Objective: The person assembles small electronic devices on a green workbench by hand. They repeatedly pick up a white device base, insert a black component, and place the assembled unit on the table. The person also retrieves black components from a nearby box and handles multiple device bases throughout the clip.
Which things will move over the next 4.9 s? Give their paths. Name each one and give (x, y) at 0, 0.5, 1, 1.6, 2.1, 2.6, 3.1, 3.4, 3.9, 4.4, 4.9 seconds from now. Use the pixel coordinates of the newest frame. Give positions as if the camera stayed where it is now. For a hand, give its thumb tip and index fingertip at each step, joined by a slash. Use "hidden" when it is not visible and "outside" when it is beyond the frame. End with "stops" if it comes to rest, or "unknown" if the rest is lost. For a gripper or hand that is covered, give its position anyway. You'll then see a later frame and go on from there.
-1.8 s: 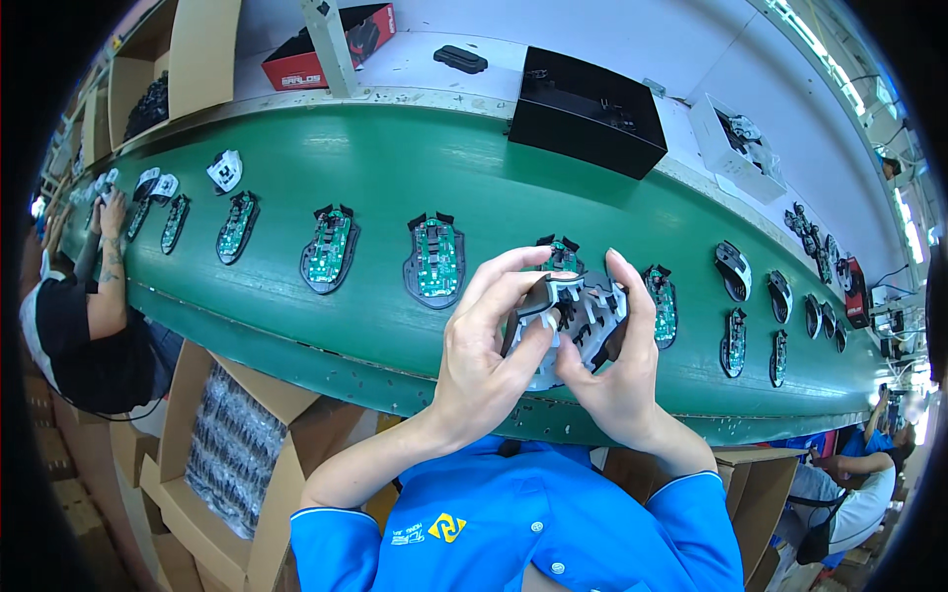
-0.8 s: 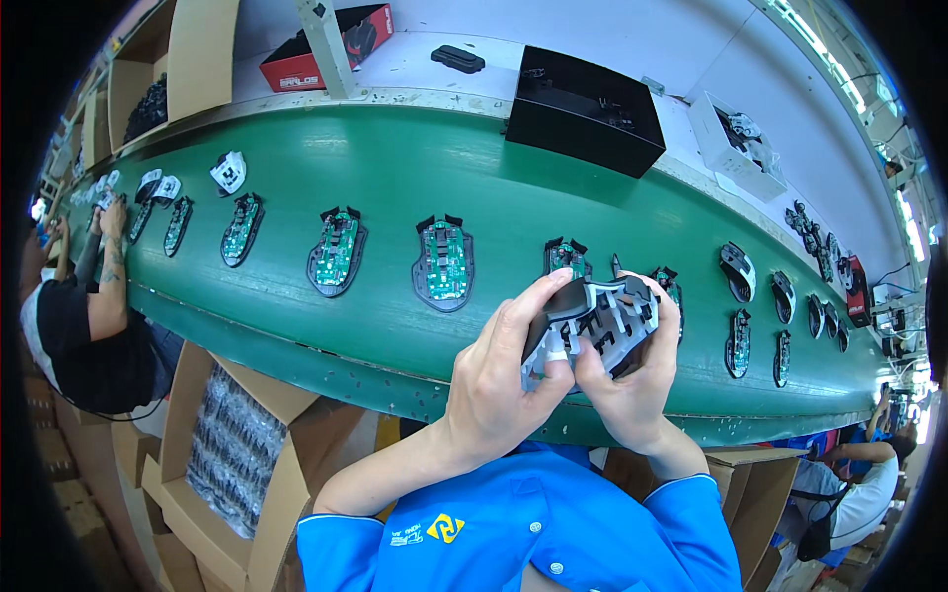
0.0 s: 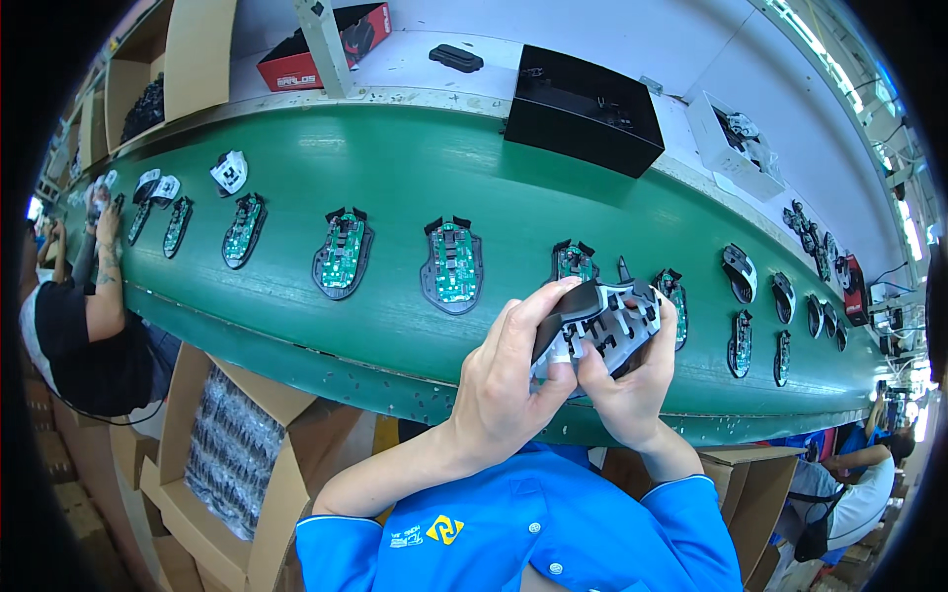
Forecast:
white and black mouse shell: (592, 329) (587, 330) (642, 212) (672, 223) stops
white and black mouse shell: (230, 173) (230, 173) (230, 173) (243, 159) (470, 235) (529, 294) (534, 303) (538, 303) (549, 325) (550, 330) (560, 340)
curved black side panel: (624, 271) (624, 271) (624, 271) (594, 297) (562, 323) (560, 360) (563, 370) (567, 371) (573, 382) (562, 386) (574, 401)
left hand: (557, 349)/(562, 275) (571, 381)/(541, 272) (224, 263)/(201, 236) (262, 163)/(232, 171) (469, 252)/(474, 218) (512, 401)/(494, 228) (522, 407)/(500, 239) (529, 402)/(507, 234) (519, 408)/(512, 266) (523, 416)/(516, 278) (535, 423)/(528, 294)
right hand: (572, 351)/(628, 286) (581, 355)/(627, 278) (653, 247)/(648, 203) (677, 312)/(674, 289) (596, 293)/(586, 273) (588, 345)/(580, 320) (594, 353)/(593, 325) (595, 356)/(598, 325) (594, 376)/(624, 267) (592, 382)/(594, 258) (621, 408)/(556, 258)

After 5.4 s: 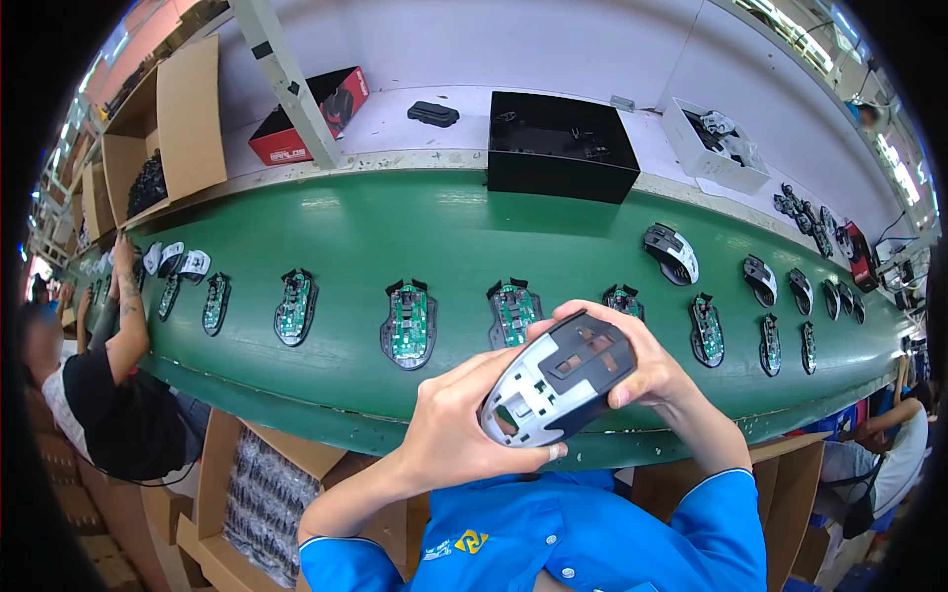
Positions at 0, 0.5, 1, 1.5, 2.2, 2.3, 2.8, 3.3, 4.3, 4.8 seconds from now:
white and black mouse shell: (558, 379) (564, 389) (449, 377) (400, 363) (484, 342) (497, 359) (529, 381) (546, 381) (554, 362) (547, 337)
small black button piece: hidden hidden hidden hidden (508, 301) (498, 336) (514, 358) (529, 379) hidden hidden
left hand: (552, 447)/(532, 345) (556, 447)/(543, 349) (379, 359)/(475, 342) (338, 321)/(421, 320) (420, 297)/(494, 309) (448, 316)/(508, 331) (529, 405)/(528, 342) (523, 410)/(529, 348) (516, 365)/(519, 335) (506, 344)/(503, 306)
right hand: (613, 408)/(546, 314) (592, 448)/(555, 331) (593, 166)/(579, 152) (570, 152)/(559, 142) (523, 304)/(530, 296) (517, 334)/(522, 328) (538, 393)/(543, 380) (580, 387)/(554, 377) (547, 368)/(551, 298) (532, 373)/(564, 271)

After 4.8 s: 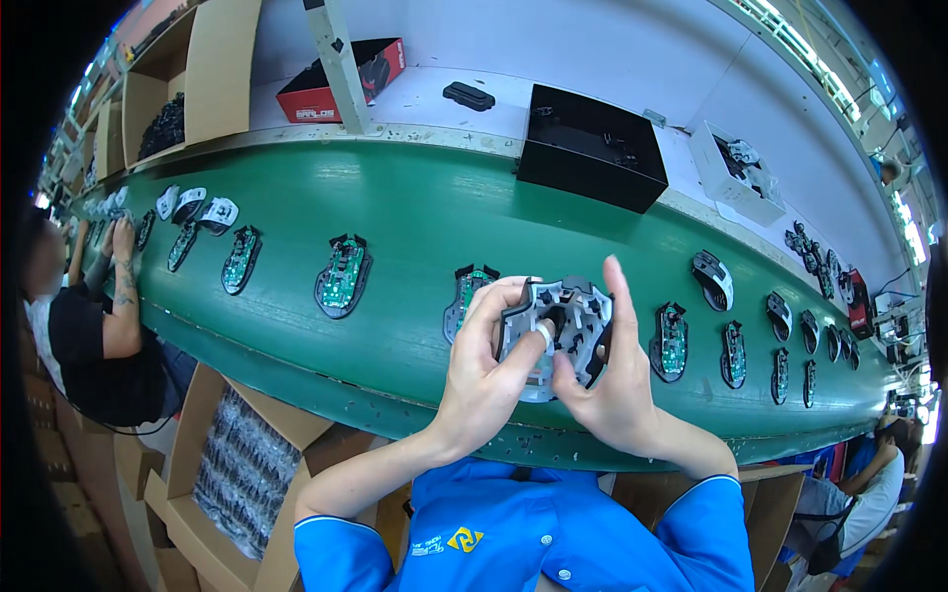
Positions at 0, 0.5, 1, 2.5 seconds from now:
white and black mouse shell: (557, 334) (579, 339) (584, 338) (639, 253)
left hand: (536, 329)/(537, 291) (555, 350)/(557, 297) (550, 363)/(543, 300) (330, 471)/(292, 426)
right hand: (557, 362)/(606, 263) (570, 354)/(604, 274) (571, 356)/(603, 279) (636, 177)/(629, 137)

